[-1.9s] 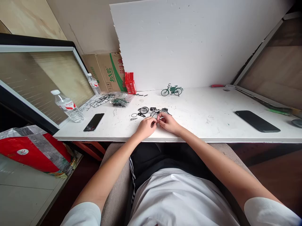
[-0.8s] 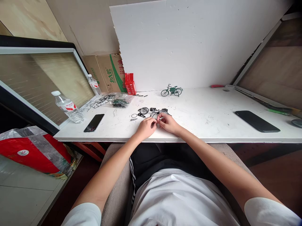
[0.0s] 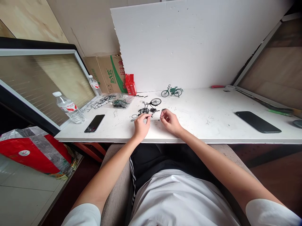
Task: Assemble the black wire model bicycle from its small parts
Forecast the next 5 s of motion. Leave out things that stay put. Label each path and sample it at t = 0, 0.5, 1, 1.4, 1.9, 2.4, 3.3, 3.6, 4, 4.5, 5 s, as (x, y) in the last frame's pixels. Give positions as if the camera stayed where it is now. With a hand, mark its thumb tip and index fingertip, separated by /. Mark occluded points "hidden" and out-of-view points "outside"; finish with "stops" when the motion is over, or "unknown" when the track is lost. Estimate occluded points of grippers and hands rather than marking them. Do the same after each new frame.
partly assembled black model bicycle: (148, 107) (158, 107) (159, 107) (158, 108) (158, 107) (153, 108) (147, 108) (145, 108) (143, 112) (147, 113) (147, 114)
left hand: (149, 117)/(152, 116) (152, 120)/(156, 120) (155, 118)/(153, 117) (156, 117)/(152, 114) (159, 118)/(157, 115) (160, 120)/(157, 116) (156, 118)/(152, 116) (156, 119)/(152, 118) (157, 119)/(151, 120) (162, 123)/(158, 121) (162, 123)/(159, 121)
right hand: (161, 117)/(161, 117) (159, 116)/(159, 119) (160, 115)/(160, 118) (161, 115)/(160, 118) (161, 116)/(161, 119) (160, 118)/(160, 121) (159, 127)/(159, 128) (158, 126)/(160, 128) (160, 117)/(160, 119) stops

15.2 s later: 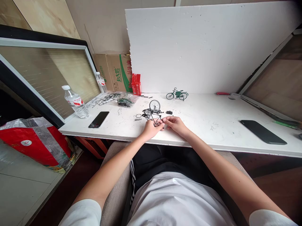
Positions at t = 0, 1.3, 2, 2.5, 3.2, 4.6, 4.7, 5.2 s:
left hand: (165, 124)/(163, 124) (166, 123)/(163, 123) (167, 122)/(161, 117) (166, 124)/(163, 119) (166, 124)/(165, 123) stops
right hand: (164, 120)/(162, 123) (166, 117)/(164, 121) (165, 119)/(165, 124) (165, 118)/(164, 124) (165, 119)/(164, 124) (175, 123)/(171, 121) (175, 123)/(171, 123) (169, 121)/(168, 122)

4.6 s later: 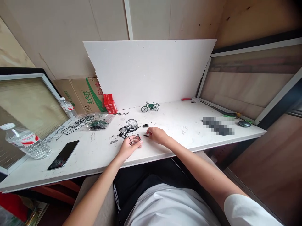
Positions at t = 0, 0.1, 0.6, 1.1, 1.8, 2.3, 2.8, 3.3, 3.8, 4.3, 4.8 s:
small black screwdriver: (146, 136) (146, 136) (142, 135) (143, 130) (141, 129) (138, 132) stops
left hand: (144, 141)/(141, 139) (144, 141)/(141, 139) (144, 141)/(141, 139) (143, 141)/(141, 139) (140, 138)/(137, 136) (137, 137)/(135, 136) stops
right hand: (151, 136)/(148, 135) (151, 135)/(148, 136) (145, 135)/(145, 136) (145, 131)/(143, 131) (142, 131)/(139, 130) (141, 132)/(140, 131) (141, 131)/(140, 131) (140, 132)/(140, 133) (139, 132)/(141, 137) (140, 133)/(138, 133) (139, 133)/(139, 134)

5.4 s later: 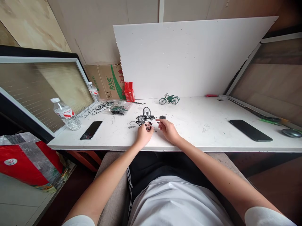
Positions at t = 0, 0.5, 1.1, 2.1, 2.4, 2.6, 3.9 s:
right hand: (161, 124)/(156, 121) (158, 123)/(158, 125) (159, 122)/(162, 129) (158, 124)/(159, 124) stops

